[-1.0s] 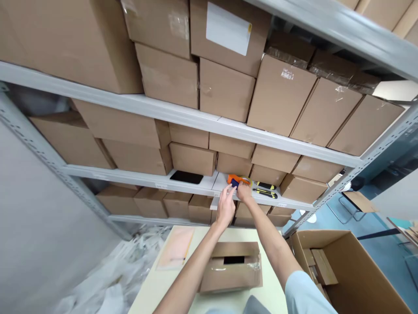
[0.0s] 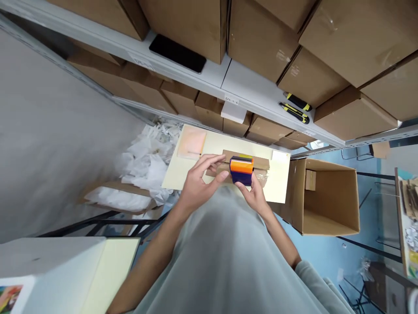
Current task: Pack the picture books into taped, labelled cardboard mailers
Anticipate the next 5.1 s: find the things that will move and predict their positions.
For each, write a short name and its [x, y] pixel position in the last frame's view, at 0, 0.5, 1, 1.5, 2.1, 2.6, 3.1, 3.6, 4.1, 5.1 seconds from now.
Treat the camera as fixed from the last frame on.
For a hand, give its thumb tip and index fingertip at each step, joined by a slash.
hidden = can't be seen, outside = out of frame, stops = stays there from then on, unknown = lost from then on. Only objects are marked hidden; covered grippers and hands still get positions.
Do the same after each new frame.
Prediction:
orange and blue tape dispenser: [241, 170] [249, 182] [256, 188] [258, 191] [251, 185] [254, 171] [251, 170] [251, 171] [273, 175] [276, 180]
left hand: [227, 172]/[228, 158] [237, 183]/[244, 178] [246, 188]/[253, 194] [235, 199]/[253, 197] [205, 170]/[203, 171] [213, 162]/[211, 166] [218, 165]/[217, 166] [226, 167]/[221, 169] stops
right hand: [235, 182]/[237, 172] [248, 196]/[247, 192] [257, 199]/[253, 197] [255, 204]/[256, 200] [249, 193]/[256, 191] [250, 176]/[258, 176] [244, 175]/[255, 175] [246, 177]/[256, 177] [273, 182]/[279, 183] [275, 183]/[275, 182]

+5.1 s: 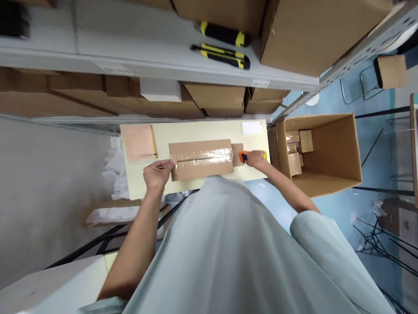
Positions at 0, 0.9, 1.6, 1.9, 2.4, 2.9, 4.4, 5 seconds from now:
small brown cardboard box with white label: [202, 159] [202, 159] [205, 160] [205, 158] [193, 143] [199, 153] [193, 153] [204, 153]
orange and blue tape dispenser: [251, 157] [118, 23] [128, 26] stops
left hand: [175, 161]/[172, 163] [131, 102]/[125, 72] [182, 162]/[178, 160] [177, 158]/[181, 165] [162, 175]/[166, 165] unknown
right hand: [247, 162]/[248, 160] [117, 32]/[124, 19] [214, 157]/[235, 148] [225, 152]/[227, 151] [219, 163]/[221, 158] [221, 151]/[226, 149] [204, 140]/[198, 126] [215, 136]/[213, 137]

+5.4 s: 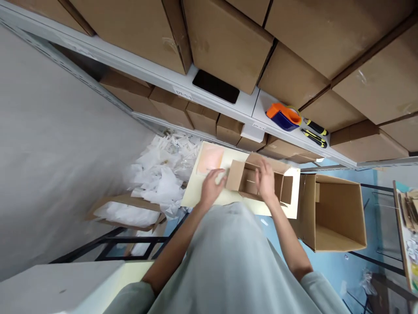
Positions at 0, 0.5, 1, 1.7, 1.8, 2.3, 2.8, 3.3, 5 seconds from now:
pink wrapped picture book: [210, 159] [211, 160] [207, 157] [276, 177] [272, 181] [258, 186] [270, 186] [270, 186] hidden
left hand: [223, 177]/[226, 172] [201, 164]/[199, 161] [202, 167]/[199, 167] [267, 193]/[264, 187] [264, 195]/[262, 192] [263, 197]/[258, 191] [248, 189]/[234, 174] [260, 199]/[258, 184] [241, 184]/[246, 178]
right hand: [256, 171]/[255, 162] [202, 173]/[207, 168] unknown

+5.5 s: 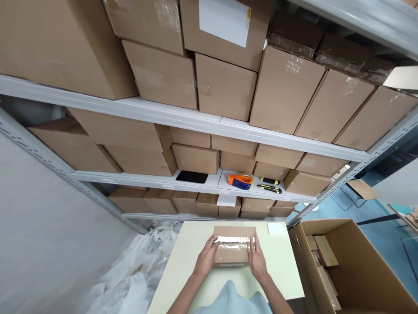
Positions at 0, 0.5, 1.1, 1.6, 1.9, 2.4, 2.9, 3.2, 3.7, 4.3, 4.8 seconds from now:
orange and blue tape dispenser: [240, 181] [240, 182] [239, 216] [232, 245] [227, 256] [226, 257] [224, 265] [227, 274] [239, 257] [238, 241] [232, 243]
left hand: [216, 250]/[222, 244] [234, 203]/[239, 201] [220, 243]/[223, 237] [214, 257]/[216, 250] [204, 247]/[209, 239] [207, 249]/[210, 253] [200, 260]/[202, 262] [190, 290]/[201, 284] [207, 254]/[207, 257] [214, 245]/[215, 247] [210, 245]/[209, 247]
right hand: [249, 249]/[248, 237] [244, 187]/[245, 180] [233, 224]/[235, 219] [220, 257]/[224, 249] [218, 274]/[224, 263] [227, 278]/[228, 264] [231, 279]/[226, 267] [235, 285]/[228, 276] [240, 265]/[245, 260] [235, 245]/[241, 244] [230, 246]/[233, 245]

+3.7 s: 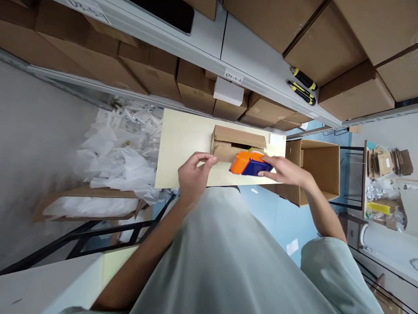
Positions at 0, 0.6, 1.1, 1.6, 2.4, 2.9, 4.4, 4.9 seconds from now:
orange and blue tape dispenser: [251, 164] [244, 147] [236, 147] [235, 146] [249, 150] [287, 155] [275, 158] [270, 82]
left hand: [214, 157]/[213, 159] [214, 144]/[214, 146] [207, 143]/[206, 145] [209, 143]/[204, 140] [217, 144]/[214, 145] [216, 144]/[214, 144] [212, 145]/[209, 147] [274, 105]/[281, 91]
right hand: [258, 175]/[260, 170] [245, 152]/[248, 150] [238, 151]/[239, 149] [237, 150]/[240, 149] [253, 158]/[256, 155] [297, 161]/[290, 160] [275, 162]/[273, 159] [278, 98]/[280, 86]

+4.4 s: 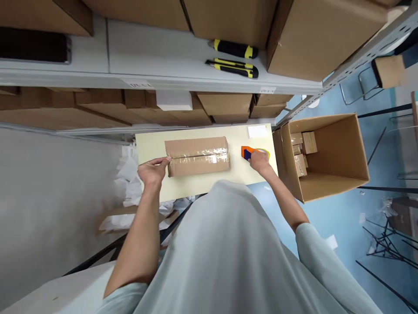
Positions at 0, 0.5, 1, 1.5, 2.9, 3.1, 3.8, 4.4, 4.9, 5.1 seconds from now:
small brown cardboard box with white label: [198, 156] [198, 156] [198, 156] [197, 157] [183, 162] [178, 163] stops
orange and blue tape dispenser: [253, 154] [160, 68] [138, 45] [143, 43] [143, 43] [143, 43] [137, 42] [223, 185] [231, 201] [228, 215]
left hand: [169, 159]/[167, 161] [158, 100]/[159, 77] [163, 113]/[158, 93] [174, 156]/[164, 152] [150, 185]/[156, 179] [117, 171]/[123, 162] [168, 163]/[172, 153] [223, 200]/[222, 196] [216, 230]/[209, 217] [219, 231]/[219, 227]
right hand: [249, 160]/[249, 157] [165, 89]/[170, 70] [145, 56]/[139, 29] [204, 160]/[221, 149] [201, 177]/[204, 177] [185, 119]/[189, 109] [155, 64]/[156, 50] [221, 199]/[216, 196] [238, 212]/[232, 204] [242, 212]/[236, 208]

